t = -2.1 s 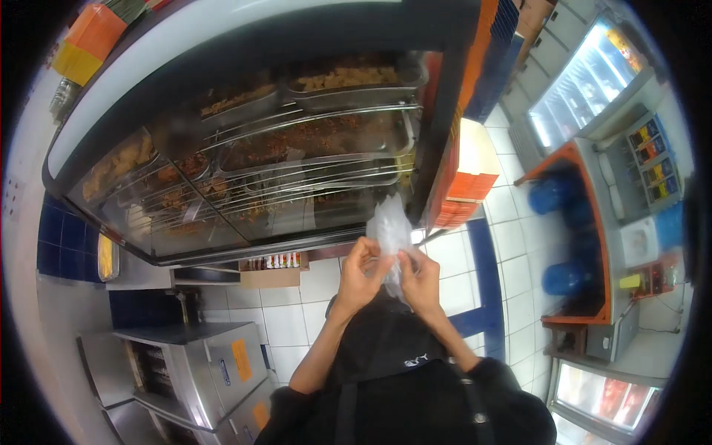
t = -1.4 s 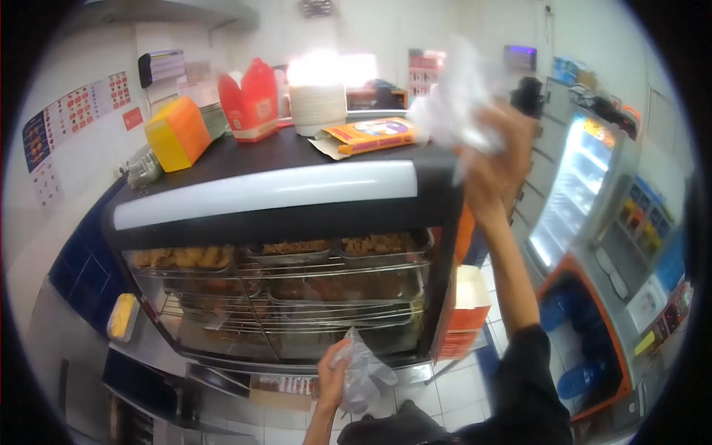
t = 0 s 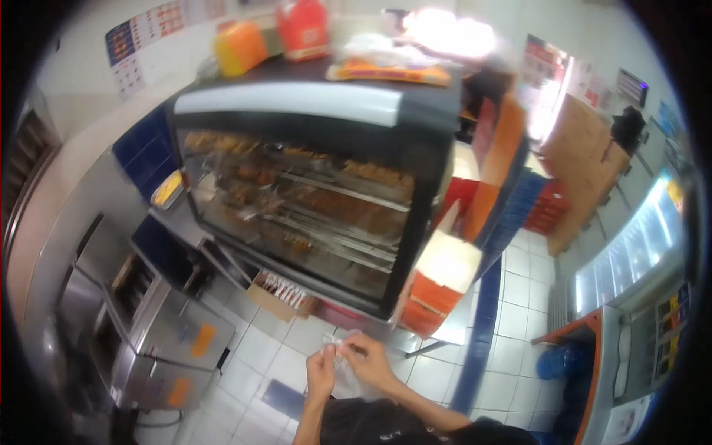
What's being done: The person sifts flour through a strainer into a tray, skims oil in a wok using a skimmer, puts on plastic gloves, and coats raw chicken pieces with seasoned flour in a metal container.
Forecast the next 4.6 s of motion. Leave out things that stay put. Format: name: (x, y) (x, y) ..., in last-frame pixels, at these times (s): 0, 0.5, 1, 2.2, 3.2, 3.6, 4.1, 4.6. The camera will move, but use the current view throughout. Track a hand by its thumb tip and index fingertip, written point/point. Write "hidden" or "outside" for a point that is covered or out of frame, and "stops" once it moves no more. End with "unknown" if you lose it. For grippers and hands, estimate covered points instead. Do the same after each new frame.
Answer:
left hand: (336, 350)/(343, 354) (197, 419)/(202, 424) outside unknown
right hand: (343, 347)/(342, 343) (195, 418)/(193, 415) outside/(154, 443) unknown

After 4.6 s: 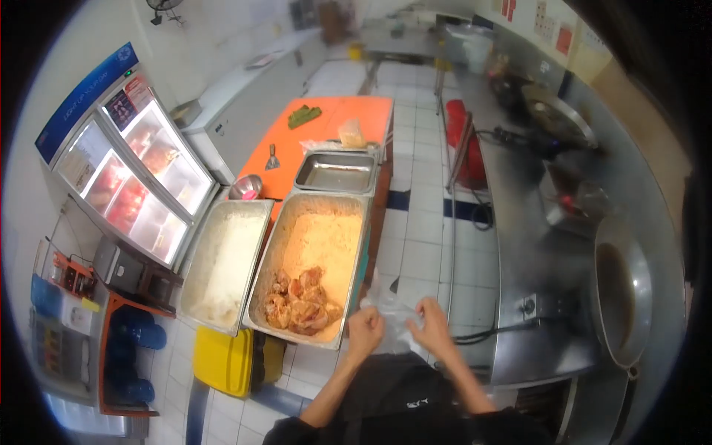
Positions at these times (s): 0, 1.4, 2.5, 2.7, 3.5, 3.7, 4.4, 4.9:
left hand: (378, 315)/(369, 324) (392, 330)/(392, 323) (417, 327)/(413, 323) (402, 331)/(400, 328) (375, 306)/(375, 308) (378, 309)/(379, 315) (370, 308)/(369, 319) (374, 312)/(370, 322)
right hand: (413, 313)/(419, 312) (385, 289)/(373, 286) (414, 261)/(386, 257) (412, 259)/(389, 259) (393, 311)/(395, 312) (382, 318)/(385, 309) (368, 321)/(365, 314) (378, 310)/(375, 307)

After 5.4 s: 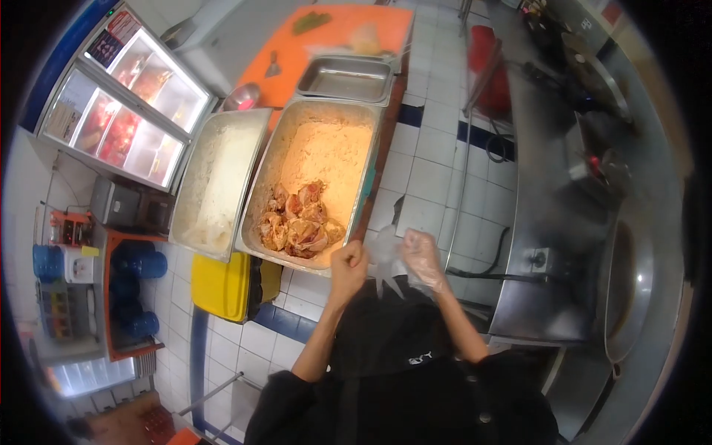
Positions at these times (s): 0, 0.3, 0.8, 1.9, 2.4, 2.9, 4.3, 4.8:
left hand: (366, 252)/(357, 263) (376, 257)/(392, 242) (422, 283)/(430, 277) (458, 432)/(479, 424) (491, 392)/(494, 373) (454, 250)/(466, 244) (412, 24)/(406, 25) (401, 19)/(397, 13)
right hand: (399, 246)/(406, 248) (425, 236)/(426, 235) (436, 292)/(436, 285) (426, 440)/(424, 438) (459, 414)/(466, 406) (423, 300)/(423, 301) (431, 8)/(413, 15) (383, 21)/(373, 29)

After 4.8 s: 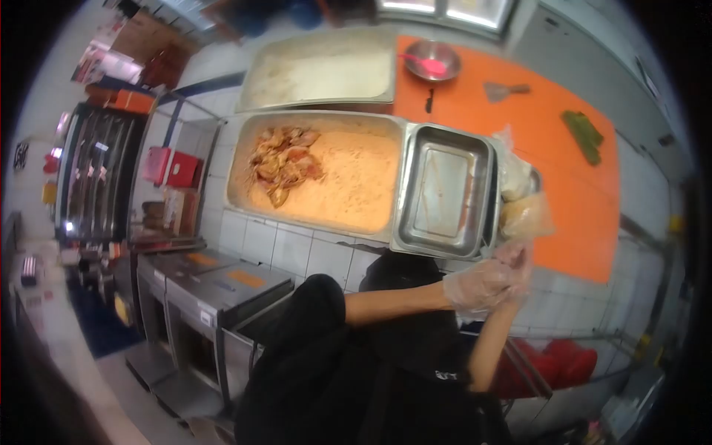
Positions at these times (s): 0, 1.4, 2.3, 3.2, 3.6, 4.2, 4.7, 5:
clear bag of orange seasoned flour: (524, 216) (542, 216) (245, 197) (235, 172) (253, 183) (290, 186) (523, 213) (514, 225)
left hand: (511, 293)/(522, 288) (463, 221)/(461, 221) (215, 203)/(219, 197) (207, 167)/(193, 162) (225, 189)/(206, 183) (276, 219)/(295, 211) (335, 198)/(342, 216) (350, 204)/(363, 216)
right hand: (530, 255)/(519, 237) (566, 226)/(571, 218) (237, 148)/(238, 147) (258, 149)/(258, 151) (267, 151)/(270, 154) (252, 178)/(256, 170) (544, 194)/(538, 178) (522, 209)/(525, 212)

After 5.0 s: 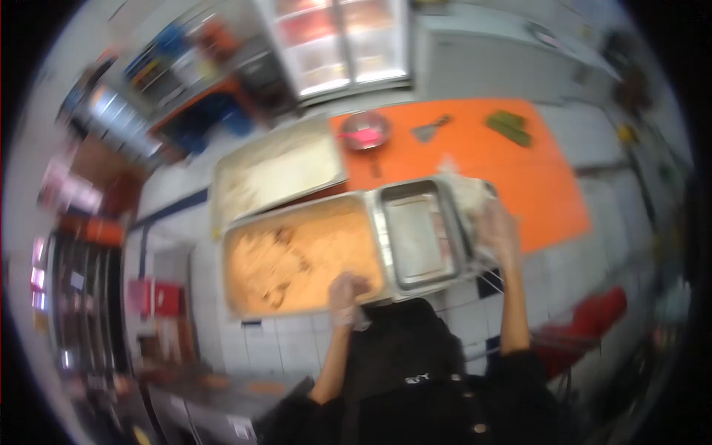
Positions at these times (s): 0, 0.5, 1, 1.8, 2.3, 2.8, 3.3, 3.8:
pile of raw chicken pieces: (274, 265) (274, 265) (275, 251) (280, 258) (293, 259) (299, 257) (299, 256) (300, 264)
left hand: (348, 275)/(362, 281) (263, 266)/(264, 257) (242, 253)/(230, 243) (260, 255)/(246, 249) (258, 248)/(257, 260) (286, 262)/(278, 248) (286, 263)/(282, 263) (253, 241)/(245, 248)
right hand: (483, 212)/(487, 213) (266, 313)/(275, 316) (273, 247)/(277, 240) (282, 246)/(285, 232) (301, 258)/(312, 255) (290, 269)/(303, 250) (298, 262)/(302, 252) (309, 242)/(322, 252)

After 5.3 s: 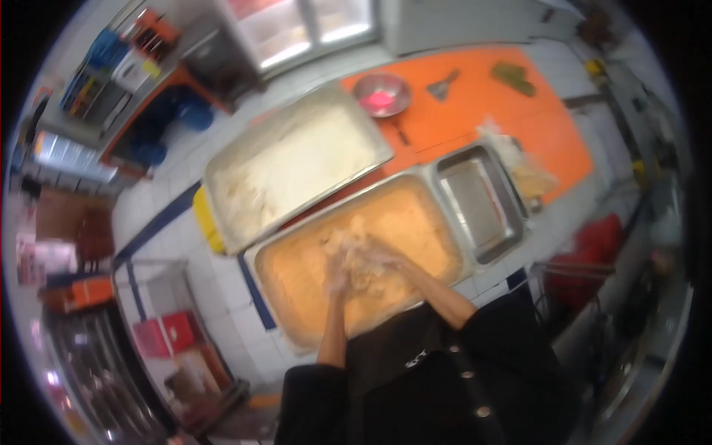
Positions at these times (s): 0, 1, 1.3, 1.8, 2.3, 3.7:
left hand: (343, 258)/(338, 248) (326, 279)/(323, 282) (348, 253)/(349, 255) (338, 238)/(336, 245) (347, 265)/(346, 275) (329, 260)/(316, 251)
right hand: (356, 251)/(355, 240) (380, 260)/(391, 262) (369, 262)/(361, 258) (354, 229)/(362, 239) (363, 266)/(371, 270) (369, 257)/(368, 248)

